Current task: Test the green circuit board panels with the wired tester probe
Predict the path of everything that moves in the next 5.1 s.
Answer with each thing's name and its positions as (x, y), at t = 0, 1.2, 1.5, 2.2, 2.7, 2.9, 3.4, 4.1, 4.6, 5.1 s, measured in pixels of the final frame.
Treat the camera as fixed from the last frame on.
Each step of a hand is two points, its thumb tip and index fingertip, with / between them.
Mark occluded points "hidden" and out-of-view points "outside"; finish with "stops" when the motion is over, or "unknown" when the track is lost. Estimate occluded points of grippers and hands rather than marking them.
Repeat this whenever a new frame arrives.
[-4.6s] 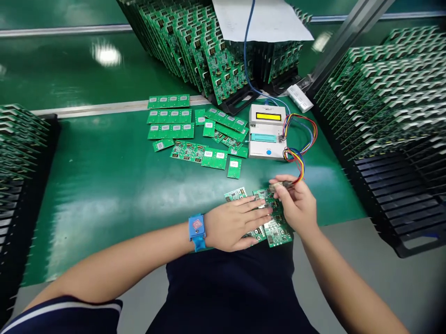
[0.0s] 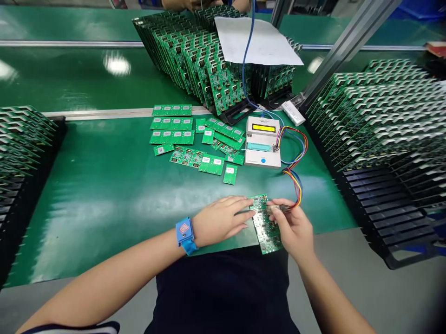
wired tester probe: (282, 208) (278, 209) (284, 209) (283, 210) (280, 208) (279, 208) (278, 207) (283, 218) (283, 221) (281, 222)
green circuit board panel: (266, 225) (259, 227) (252, 223) (259, 226) (262, 227) stops
right hand: (274, 209)/(273, 202) (272, 210)/(268, 202) (277, 209)/(272, 200) (274, 210)/(269, 202) (271, 211)/(268, 202) (271, 211)/(268, 202) (270, 211)/(268, 201) (280, 219)/(279, 209) (278, 224)/(276, 216) (278, 227)/(275, 218)

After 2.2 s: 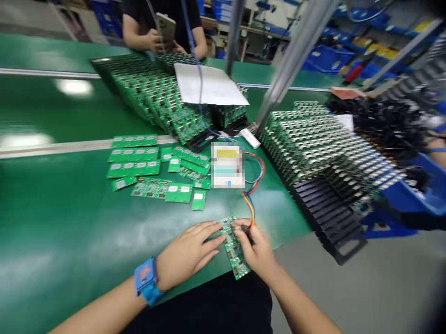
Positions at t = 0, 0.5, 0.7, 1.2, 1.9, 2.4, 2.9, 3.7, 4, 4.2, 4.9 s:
wired tester probe: (246, 230) (244, 228) (244, 229) (242, 228) (247, 238) (248, 241) (246, 242) (246, 246) (247, 247) (246, 247) (231, 233)
green circuit board panel: (235, 248) (236, 248) (237, 249) (236, 248) (237, 245) (237, 246) (236, 246) (235, 246) (235, 248) (233, 248) (222, 237)
left hand: (214, 251)/(225, 239) (214, 253)/(224, 240) (214, 252)/(224, 239) (215, 253)/(225, 240) (216, 252)/(225, 240) (216, 252)/(225, 240) (216, 252)/(225, 240) (215, 252)/(225, 240) (215, 251)/(225, 240) (215, 252)/(226, 240) (212, 245)/(217, 231)
right hand: (239, 232)/(233, 225) (237, 233)/(233, 224) (237, 233)/(233, 224) (237, 233)/(233, 224) (245, 240)/(243, 229) (244, 245)/(241, 237) (245, 248)/(241, 240) (242, 250)/(235, 243) (243, 250)/(236, 242) (243, 250)/(236, 242) (229, 238)/(222, 230)

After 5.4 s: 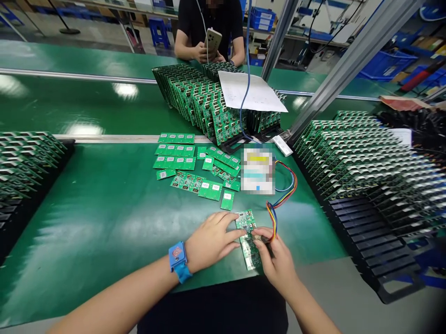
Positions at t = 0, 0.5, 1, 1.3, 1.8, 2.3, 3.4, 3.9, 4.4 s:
wired tester probe: (263, 238) (264, 239) (265, 238) (266, 239) (270, 253) (268, 254) stops
two-section green circuit board: (210, 190) (210, 190) (210, 190) (210, 190) (210, 190) (210, 190) (211, 192) (213, 198) (205, 218)
left hand: (238, 245)/(246, 232) (238, 244)/(246, 233) (238, 245)/(246, 233) (239, 245)/(246, 233) (239, 245)/(246, 233) (240, 244)/(246, 233) (214, 208)/(214, 191) (225, 213)/(227, 201) (216, 201)/(217, 199)
right hand: (260, 242)/(254, 233) (260, 241)/(255, 234) (260, 241)/(255, 234) (260, 243)/(257, 235) (268, 256)/(265, 245) (264, 258)/(261, 249) stops

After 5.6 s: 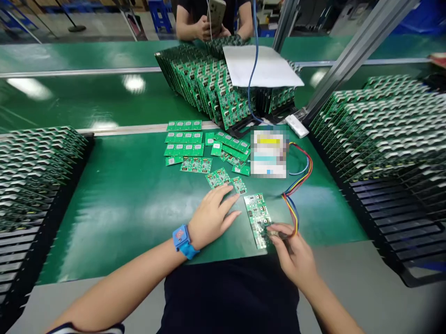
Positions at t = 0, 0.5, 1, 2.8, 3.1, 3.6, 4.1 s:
wired tester probe: (277, 233) (282, 234) (228, 165) hidden (274, 213) (299, 220) (386, 228)
green circuit board panel: (259, 221) (258, 229) (222, 252) hidden hidden hidden hidden
green circuit board panel: (233, 142) (233, 142) (233, 142) hidden (245, 219) (244, 222) (254, 236)
green circuit board panel: (233, 152) (233, 152) (233, 152) hidden (258, 225) (273, 223) (273, 222)
left hand: (242, 215)/(241, 197) (259, 245)/(248, 202) (220, 248)/(202, 209) outside (229, 206)/(227, 189) (234, 215)/(230, 194) (262, 228)/(259, 208)
right hand: (276, 237)/(272, 229) (284, 234)/(282, 223) (219, 164)/(225, 161) unknown

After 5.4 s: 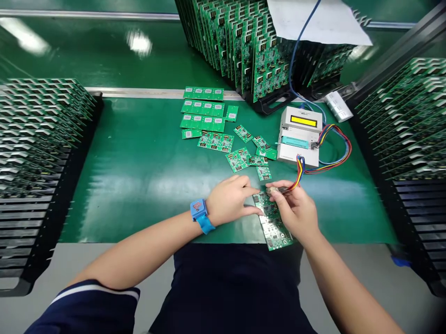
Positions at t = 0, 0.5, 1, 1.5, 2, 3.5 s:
two-section green circuit board: (238, 160) (238, 160) (239, 158) (242, 148) stops
left hand: (264, 216)/(259, 193) (262, 213)/(259, 193) (251, 184)/(251, 172) (258, 190)/(266, 172) (262, 208)/(259, 193) (261, 206)/(260, 193)

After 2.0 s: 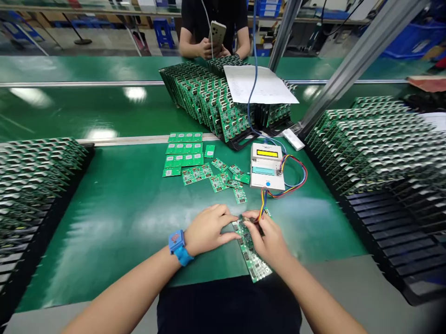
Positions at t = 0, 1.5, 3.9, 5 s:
wired tester probe: (252, 221) (255, 221) (261, 231) (261, 235)
right hand: (250, 223)/(244, 218) (250, 225)/(246, 217) (255, 236)/(251, 226) (257, 236)/(252, 231)

